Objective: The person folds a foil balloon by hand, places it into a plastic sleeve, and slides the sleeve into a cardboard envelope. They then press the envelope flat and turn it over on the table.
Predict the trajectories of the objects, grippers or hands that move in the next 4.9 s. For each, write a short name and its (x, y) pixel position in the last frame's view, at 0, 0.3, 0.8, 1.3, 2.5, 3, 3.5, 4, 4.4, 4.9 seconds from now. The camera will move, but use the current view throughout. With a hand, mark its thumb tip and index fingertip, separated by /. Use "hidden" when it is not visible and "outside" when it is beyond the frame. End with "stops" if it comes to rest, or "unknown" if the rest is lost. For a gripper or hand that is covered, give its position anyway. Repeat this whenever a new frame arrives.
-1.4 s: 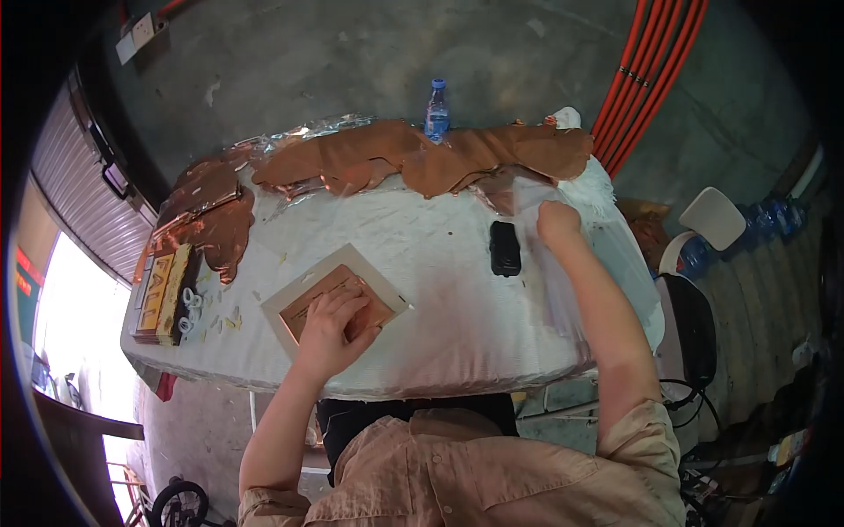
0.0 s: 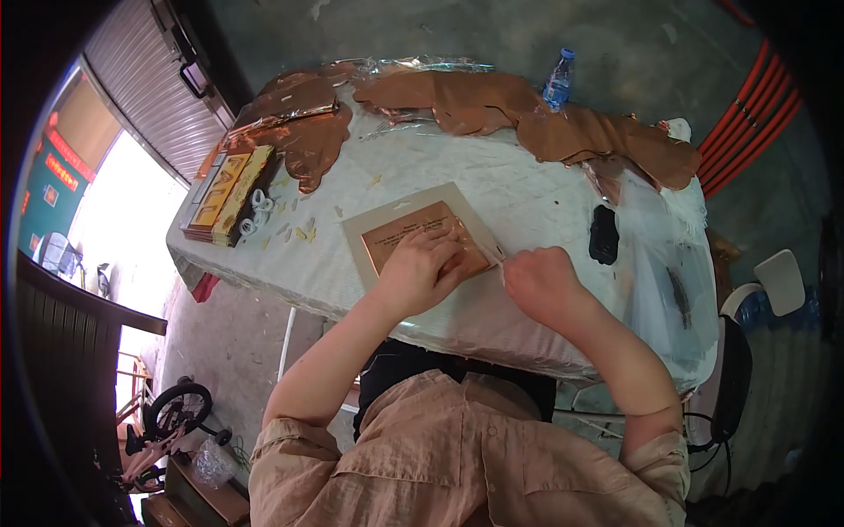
cardboard-backed plastic sleeve with copper foil balloon: (417, 242) (418, 246) (417, 249) (416, 250) (419, 242) (420, 242) (435, 255) (432, 253) (431, 254) (421, 263)
left hand: (458, 267)/(458, 251) (457, 269)/(457, 250) (439, 276)/(445, 254) (397, 287)/(408, 254) (403, 273)/(412, 240) (404, 278)/(414, 243) (402, 295)/(417, 259) (400, 320)/(405, 308) (398, 297)/(395, 291) (374, 320)/(352, 290)
right hand: (517, 281)/(522, 285) (502, 268)/(506, 263) (495, 268)/(493, 259) (433, 322)/(435, 312) (423, 314)/(423, 306) (479, 297)/(481, 294) (585, 316)/(595, 323) (517, 311)/(510, 290) (500, 276)/(507, 274) (502, 276)/(504, 260)

